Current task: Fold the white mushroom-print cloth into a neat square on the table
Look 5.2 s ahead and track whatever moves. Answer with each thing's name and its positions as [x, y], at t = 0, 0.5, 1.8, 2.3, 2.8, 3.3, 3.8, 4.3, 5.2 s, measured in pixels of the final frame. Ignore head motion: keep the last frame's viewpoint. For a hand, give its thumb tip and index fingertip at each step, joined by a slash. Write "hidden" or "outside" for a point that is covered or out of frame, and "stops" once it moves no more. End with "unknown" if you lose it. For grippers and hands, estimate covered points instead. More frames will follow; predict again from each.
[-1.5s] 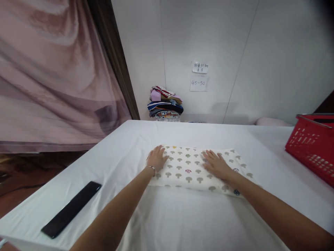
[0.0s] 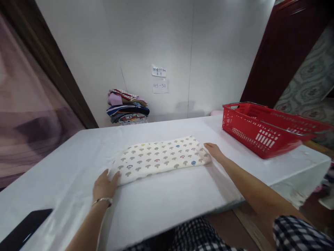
white mushroom-print cloth: [162, 155] [161, 157] [162, 159] [154, 159] [149, 154] [151, 154] [151, 153] [153, 153] [155, 155]
left hand: [119, 171]/[109, 169] [115, 174]/[106, 174] [113, 165]/[108, 168] [126, 150]/[121, 147] [179, 159]/[176, 153] [186, 149]/[183, 149] [187, 151]/[185, 145] [187, 153]/[185, 146] [199, 172]/[194, 158]
right hand: [204, 146]/[202, 146] [206, 158]/[206, 153] [192, 145]/[194, 141] [187, 150]/[188, 147] [190, 147]/[191, 144] [189, 145]/[188, 143] [189, 147]/[189, 143] stops

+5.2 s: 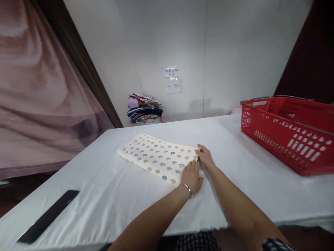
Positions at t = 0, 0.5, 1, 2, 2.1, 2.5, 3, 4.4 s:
white mushroom-print cloth: [158, 155] [162, 157] [164, 158] [160, 156] [159, 157] stops
left hand: [202, 179]/[198, 163] [168, 177]/[168, 170] [147, 161]/[140, 163] [153, 160]/[148, 156] stops
right hand: [195, 151]/[197, 145] [197, 153]/[198, 147] [198, 152]/[199, 147] [177, 159]/[175, 151] [166, 161]/[165, 150] [159, 153]/[160, 147] [151, 153]/[153, 145] [130, 154]/[132, 148]

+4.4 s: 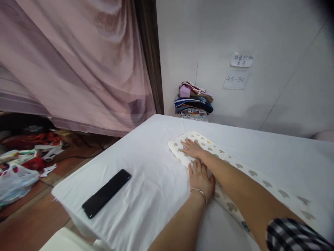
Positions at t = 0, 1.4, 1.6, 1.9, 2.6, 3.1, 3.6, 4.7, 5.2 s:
white mushroom-print cloth: [222, 174] [222, 171] [233, 172] [237, 185] [243, 186] [250, 190] [252, 195] [249, 190] [246, 186]
right hand: [181, 150]/[182, 143] outside/[270, 229] outside/[328, 229] outside [287, 234]/[279, 207] [296, 243]/[282, 216] [222, 213]/[217, 192] stops

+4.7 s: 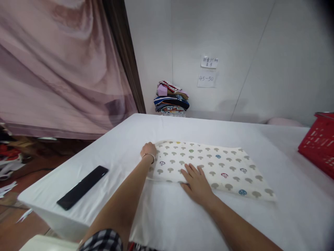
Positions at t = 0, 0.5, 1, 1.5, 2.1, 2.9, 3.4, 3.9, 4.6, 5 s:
white mushroom-print cloth: [204, 165] [204, 163] [201, 162] [199, 160] [196, 159] [196, 160] [196, 161] [197, 161] [197, 163] [196, 164]
right hand: [183, 183]/[181, 171] [183, 183]/[181, 170] [183, 183]/[181, 169] [190, 184]/[189, 174] [242, 152]/[241, 150] [237, 151]/[240, 152] [238, 148]/[241, 151] [241, 151]/[244, 148] [275, 192]/[273, 193] [267, 189]/[268, 196]

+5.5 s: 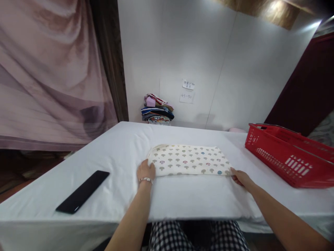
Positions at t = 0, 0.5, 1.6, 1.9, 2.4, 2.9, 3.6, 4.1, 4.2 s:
white mushroom-print cloth: [188, 159] [191, 158] [194, 160] [196, 159] [196, 160] [196, 160] [193, 160] stops
left hand: [151, 164]/[147, 160] [152, 164]/[144, 165] [157, 164]/[153, 158] [171, 155]/[168, 148] [168, 153]/[161, 148] [174, 155]/[169, 149] [172, 153]/[169, 149] unknown
right hand: [230, 168]/[233, 176] [230, 167]/[232, 173] [231, 164]/[233, 162] [204, 167]/[202, 161] [202, 166]/[200, 161] [202, 166]/[200, 161] [202, 165]/[200, 160] [211, 166]/[208, 164] [224, 167]/[221, 163]

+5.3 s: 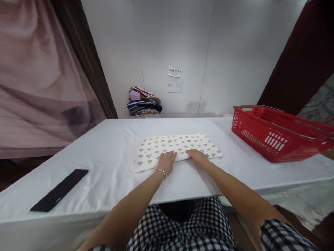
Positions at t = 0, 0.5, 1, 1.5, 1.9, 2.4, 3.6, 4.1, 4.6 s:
left hand: [170, 160]/[177, 153] [172, 160]/[176, 158] [167, 163]/[171, 161] [165, 163]/[170, 158] [165, 164]/[169, 159] [150, 156]/[145, 151] [150, 157]/[145, 152] [154, 152]/[149, 146] [152, 145]/[145, 140]
right hand: [193, 157]/[185, 153] [186, 159]/[181, 156] [186, 162]/[181, 159] [201, 158]/[198, 155] [203, 159]/[199, 156] [192, 155]/[191, 151] [174, 142]/[175, 139] [181, 143]/[183, 140] [181, 143]/[182, 139]

